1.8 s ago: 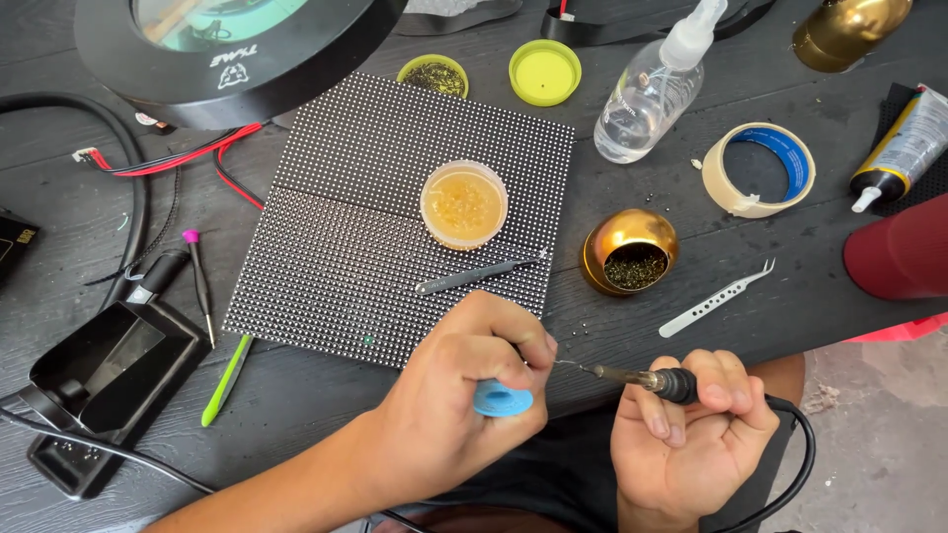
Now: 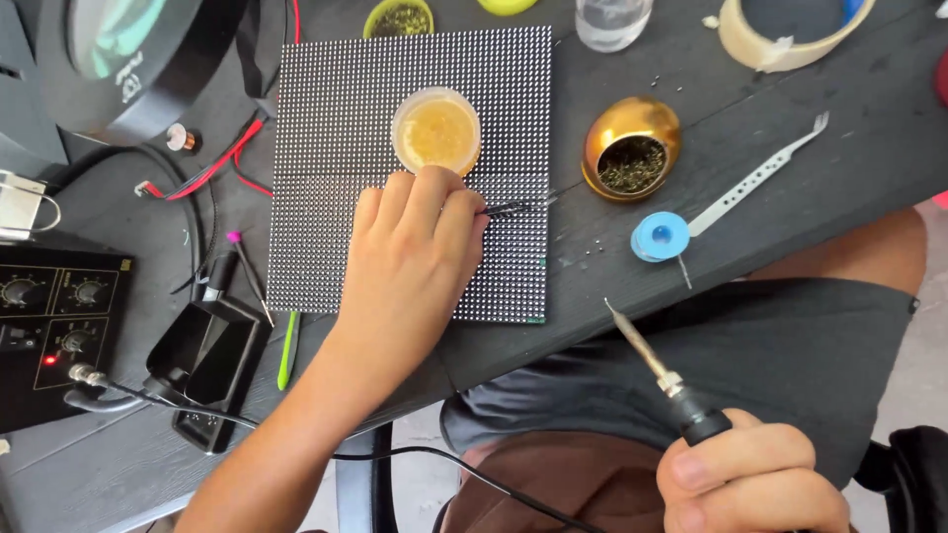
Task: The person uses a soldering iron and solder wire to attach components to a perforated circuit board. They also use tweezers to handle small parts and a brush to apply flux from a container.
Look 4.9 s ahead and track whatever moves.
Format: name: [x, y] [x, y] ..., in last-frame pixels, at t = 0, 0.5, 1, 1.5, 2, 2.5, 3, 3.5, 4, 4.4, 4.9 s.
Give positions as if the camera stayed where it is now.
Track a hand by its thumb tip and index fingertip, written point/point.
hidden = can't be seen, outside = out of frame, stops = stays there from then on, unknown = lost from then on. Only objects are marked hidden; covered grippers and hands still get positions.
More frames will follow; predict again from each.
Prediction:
soldering iron with black handle: hidden hidden hidden [627, 434] [625, 431] [622, 467] [619, 470] [612, 479] [610, 484] [609, 484] [608, 466]
black curved tweezers: [501, 210] [478, 266] [491, 288] [497, 285] [496, 301] [498, 303] [499, 304] [504, 299] [506, 297] stops
left hand: [480, 210]/[467, 212] [504, 272]/[492, 246] [523, 273]/[524, 278] [532, 273]/[526, 271] [535, 279]/[520, 293] [538, 281]/[521, 296] [540, 280]/[525, 296] [545, 273]/[526, 288] [547, 269]/[528, 285] [547, 267]/[532, 276] [550, 265]/[535, 277]

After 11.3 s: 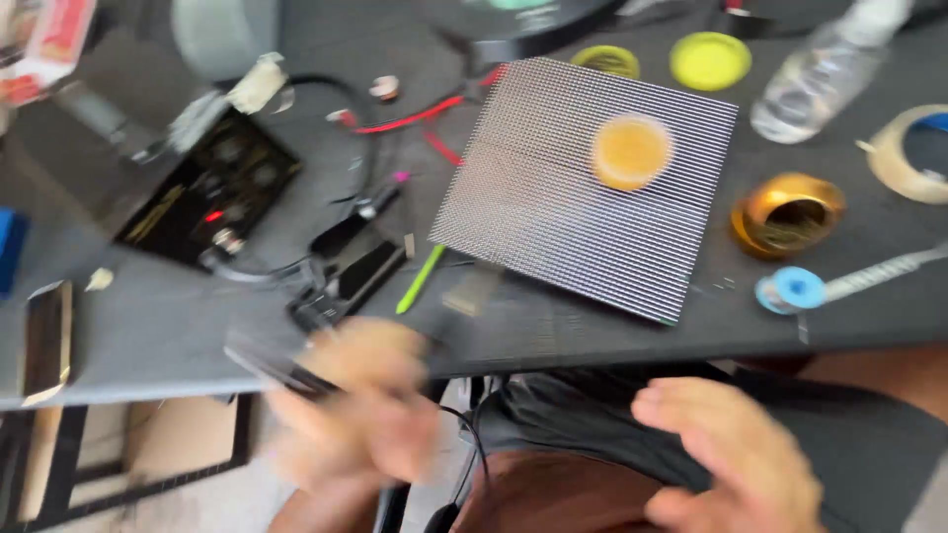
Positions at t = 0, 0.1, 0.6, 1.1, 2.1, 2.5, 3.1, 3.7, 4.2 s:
soldering iron with black handle: [422, 363] [231, 332] [268, 287] [295, 288] stops
black curved tweezers: [289, 372] [52, 319] [189, 274] [341, 271] [615, 265] [614, 265] [612, 259] [600, 247] [624, 292]
left hand: [371, 397]/[390, 402] [131, 347]/[147, 358] [233, 305]/[218, 298] unknown
right hand: [657, 515]/[692, 429] [674, 428]/[665, 383] [644, 343]/[673, 267] [658, 329]/[688, 264] [675, 377]/[693, 312] [666, 388]/[682, 311] [809, 288]/[832, 305] [788, 309]/[811, 275] [787, 292]/[833, 269]

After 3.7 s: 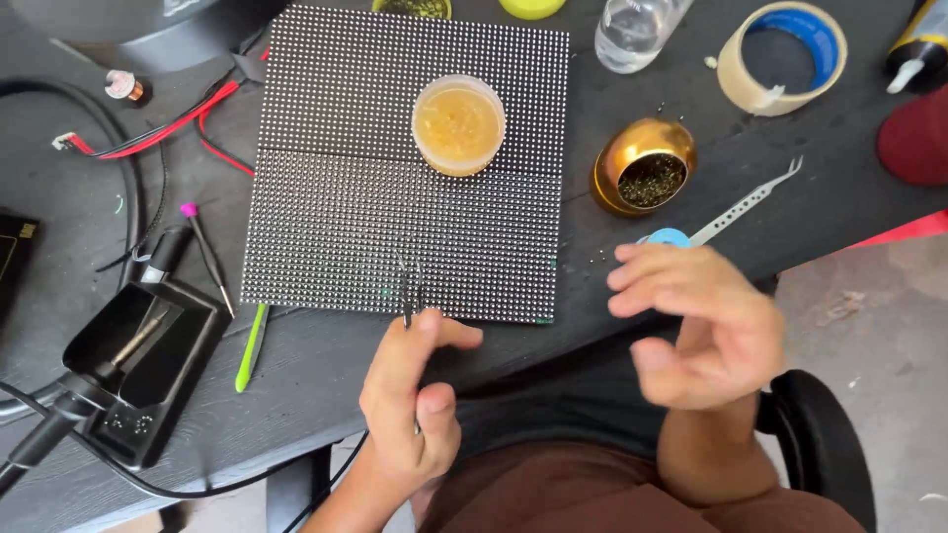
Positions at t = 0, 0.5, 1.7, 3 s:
blue spool of solder wire: [667, 240] [667, 240] [687, 231] [707, 202]
black curved tweezers: [407, 315] [433, 382] [439, 373] [376, 253]
left hand: [437, 393]/[437, 319] [469, 367]/[476, 338] [490, 360]/[489, 335] [406, 261]/[394, 258]
right hand: [642, 341]/[659, 293] [641, 300]/[684, 265] [680, 241]/[708, 232] [629, 262]/[629, 259]

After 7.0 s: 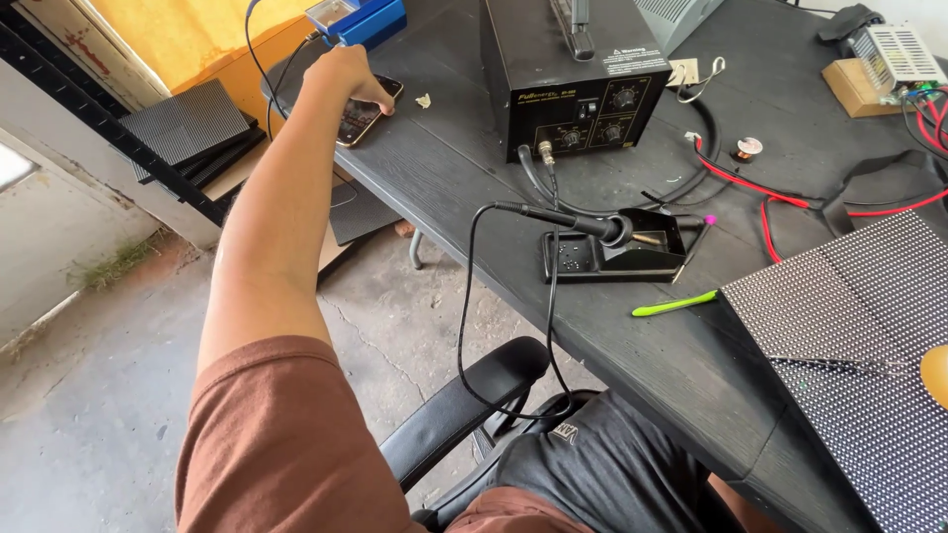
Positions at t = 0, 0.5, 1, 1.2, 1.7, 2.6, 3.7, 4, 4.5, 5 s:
silver perforated tweezers: hidden hidden outside outside outside [924, 451] [919, 488] [904, 495] [914, 508] [914, 502]
left hand: [391, 113]/[361, 74] [392, 111]/[364, 74] [524, 27]/[525, 60] outside/[715, 511] outside outside outside outside outside outside

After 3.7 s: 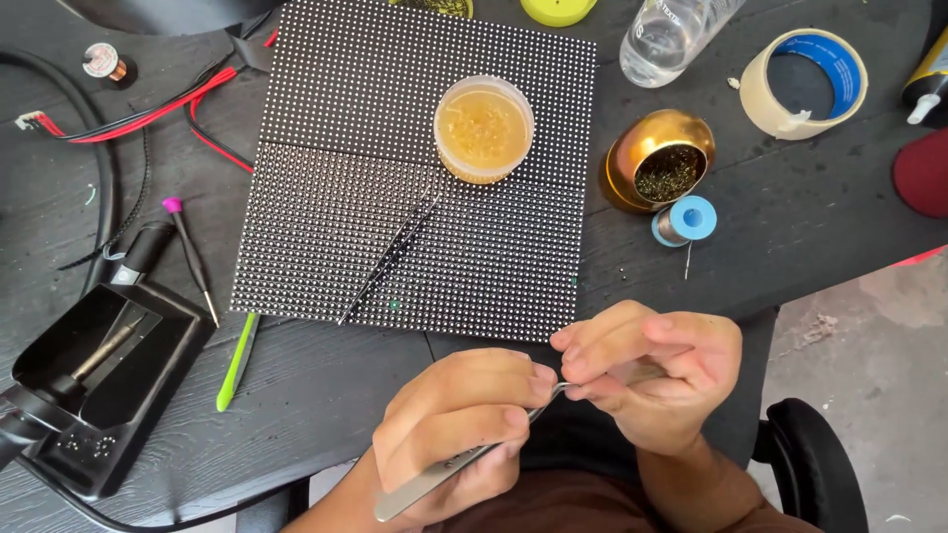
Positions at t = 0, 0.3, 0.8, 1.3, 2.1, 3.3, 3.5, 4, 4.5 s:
silver perforated tweezers: [467, 459] [470, 468] [478, 488] [474, 481] [473, 482] [470, 474] [470, 476] [466, 460] [466, 461]
right hand: [588, 393]/[656, 323] [587, 392]/[654, 322] [585, 393]/[649, 319] [592, 397]/[654, 322] [575, 396]/[645, 313] stops

